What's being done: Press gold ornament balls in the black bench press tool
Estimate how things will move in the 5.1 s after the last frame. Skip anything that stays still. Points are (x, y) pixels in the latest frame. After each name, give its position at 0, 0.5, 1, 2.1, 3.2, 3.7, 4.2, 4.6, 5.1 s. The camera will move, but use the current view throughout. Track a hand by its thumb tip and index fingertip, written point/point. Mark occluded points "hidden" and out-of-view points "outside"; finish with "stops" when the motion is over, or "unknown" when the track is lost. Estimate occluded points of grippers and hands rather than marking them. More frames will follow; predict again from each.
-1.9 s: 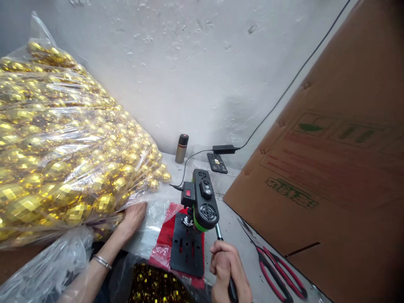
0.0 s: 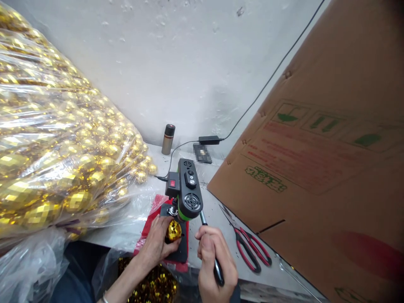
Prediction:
gold faceted ornament ball: hidden hidden hidden hidden hidden hidden hidden (157, 217) (169, 228)
black-handled bench press lever: (211, 248) (206, 252) (206, 251) (205, 252) (214, 242) (215, 242) (216, 242) (216, 242) (214, 246)
left hand: (175, 239)/(175, 221) (176, 242)/(176, 224) (176, 243)/(176, 226) (176, 241)/(175, 228) (172, 247)/(174, 225) (130, 194)/(130, 193) (117, 180)/(121, 177) (158, 210)/(160, 215) (171, 237)/(168, 218)
right hand: (204, 239)/(195, 248) (203, 246)/(192, 258) (203, 249)/(192, 258) (205, 250)/(191, 258) (210, 230)/(197, 242) unknown

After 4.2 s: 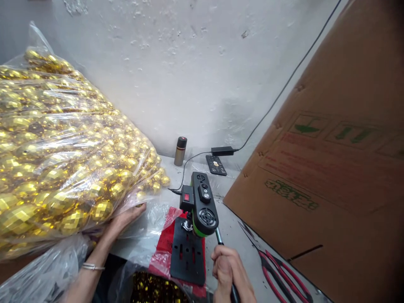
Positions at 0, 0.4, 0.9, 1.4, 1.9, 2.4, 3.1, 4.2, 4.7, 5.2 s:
gold faceted ornament ball: hidden (172, 231) (184, 245) (189, 249) (189, 252) (189, 252) (190, 251) (186, 271) hidden hidden
black-handled bench press lever: (236, 264) (237, 264) (234, 269) (233, 269) (226, 272) (225, 272) (225, 274) hidden hidden (231, 267)
left hand: (134, 191)/(138, 188) (173, 224)/(174, 229) (187, 256)/(183, 234) (191, 259)/(191, 241) (190, 263)/(190, 243) (191, 263)/(190, 245) (191, 263)/(190, 245) (186, 293)/(187, 254) (158, 190)/(161, 187) (160, 206)/(160, 206)

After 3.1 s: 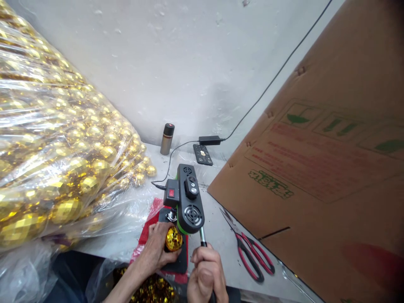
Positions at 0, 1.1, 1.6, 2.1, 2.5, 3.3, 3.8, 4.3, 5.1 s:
gold faceted ornament ball: (174, 239) (169, 257) hidden hidden hidden hidden hidden hidden hidden
gold faceted ornament ball: hidden hidden hidden (140, 204) (162, 230) (172, 237) stops
left hand: (174, 250)/(174, 233) (169, 278)/(170, 242) (142, 180)/(144, 178) (142, 199)/(143, 198) (165, 231)/(158, 221) (176, 247)/(174, 230) (176, 247)/(174, 232) (175, 247)/(175, 230) (175, 247)/(176, 229)

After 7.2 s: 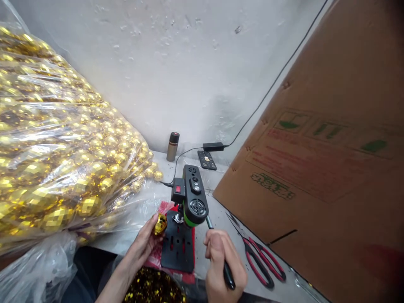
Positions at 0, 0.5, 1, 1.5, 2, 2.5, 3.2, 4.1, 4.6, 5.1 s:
gold faceted ornament ball: hidden (171, 231) (179, 240) (180, 241) (181, 241) (181, 242) (182, 242) (178, 248) hidden hidden
black-handled bench press lever: (219, 252) (218, 255) (217, 257) (213, 259) (213, 260) (212, 262) (213, 262) (220, 250) (218, 252) (217, 253)
right hand: (213, 238)/(204, 255) (212, 242)/(204, 257) (211, 245)/(203, 258) (210, 254)/(199, 268) (211, 255)/(199, 267) (210, 256)/(198, 268) (209, 259)/(198, 270) (215, 237)/(203, 251) unknown

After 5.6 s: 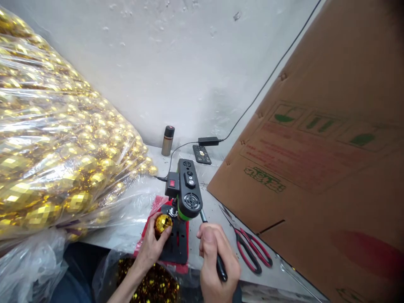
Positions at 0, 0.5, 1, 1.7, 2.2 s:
gold faceted ornament ball: (163, 224) (174, 232) stops
black-handled bench press lever: (213, 246) (211, 247) (206, 250) stops
left hand: (168, 226)/(162, 214) (177, 240)/(175, 221) stops
right hand: (206, 232)/(197, 245) (205, 237)/(196, 251) (205, 245)/(192, 261) (203, 248)/(192, 258) (203, 249)/(192, 258)

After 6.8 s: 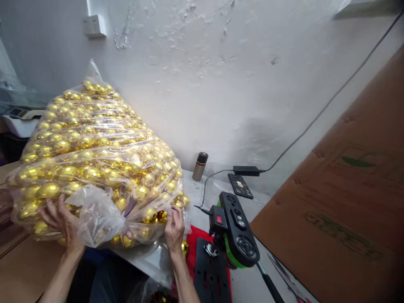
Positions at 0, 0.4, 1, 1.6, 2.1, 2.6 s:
right hand: (172, 214)/(165, 211) (173, 219)/(167, 215) (179, 223)/(175, 212) (184, 199)/(179, 190) (178, 191)/(176, 182) (174, 190)/(174, 179)

